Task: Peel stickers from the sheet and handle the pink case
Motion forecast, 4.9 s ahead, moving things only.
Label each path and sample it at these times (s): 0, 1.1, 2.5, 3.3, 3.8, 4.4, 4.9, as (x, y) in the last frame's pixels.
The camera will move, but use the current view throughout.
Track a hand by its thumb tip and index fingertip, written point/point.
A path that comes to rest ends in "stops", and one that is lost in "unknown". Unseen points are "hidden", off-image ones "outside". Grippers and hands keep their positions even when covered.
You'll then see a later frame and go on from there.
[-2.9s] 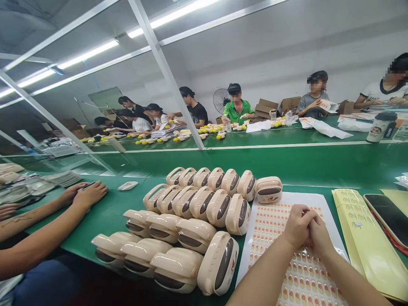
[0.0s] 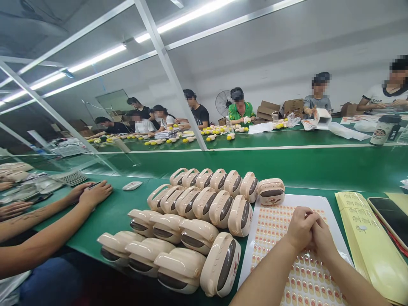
left hand: (312, 220)/(319, 216) (311, 219)/(317, 216) (311, 218)/(318, 217) (311, 219)/(317, 217) (309, 219)/(316, 217) (306, 219)/(314, 217) (299, 221)/(306, 216)
right hand: (307, 217)/(304, 217) (307, 216)/(303, 216) (306, 216)/(302, 215) (306, 216)/(302, 216) (305, 217)/(301, 217) (303, 216)/(299, 216) (297, 219)/(292, 213)

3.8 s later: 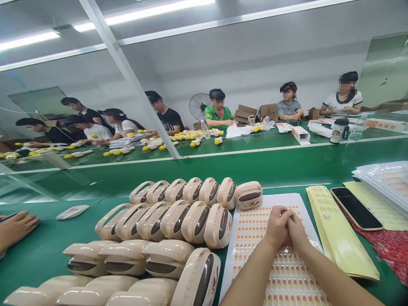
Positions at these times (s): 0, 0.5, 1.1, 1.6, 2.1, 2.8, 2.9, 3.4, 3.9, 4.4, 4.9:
pink case with handle: hidden hidden outside outside outside (348, 194) (318, 200) (270, 203) (275, 205) (277, 205) (281, 208)
left hand: (287, 216)/(293, 213) (285, 216)/(291, 213) (278, 219)/(284, 214) unknown
right hand: (283, 215)/(281, 214) (281, 213)/(278, 214) (276, 217)/(272, 213) outside unknown

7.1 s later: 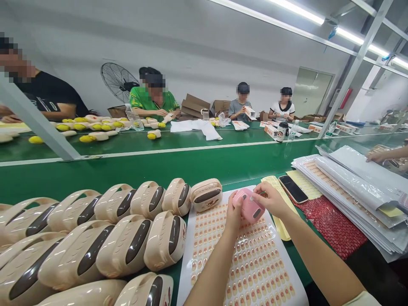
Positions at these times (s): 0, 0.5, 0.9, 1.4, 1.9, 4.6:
left hand: (241, 196)/(239, 192) (242, 195)/(239, 192) (241, 196)/(238, 192) (241, 195)/(239, 191) (230, 193)/(243, 192) unknown
right hand: (252, 196)/(254, 197) (250, 201)/(251, 203) (250, 202)/(251, 202) (251, 199)/(251, 201) (270, 192)/(268, 194) unknown

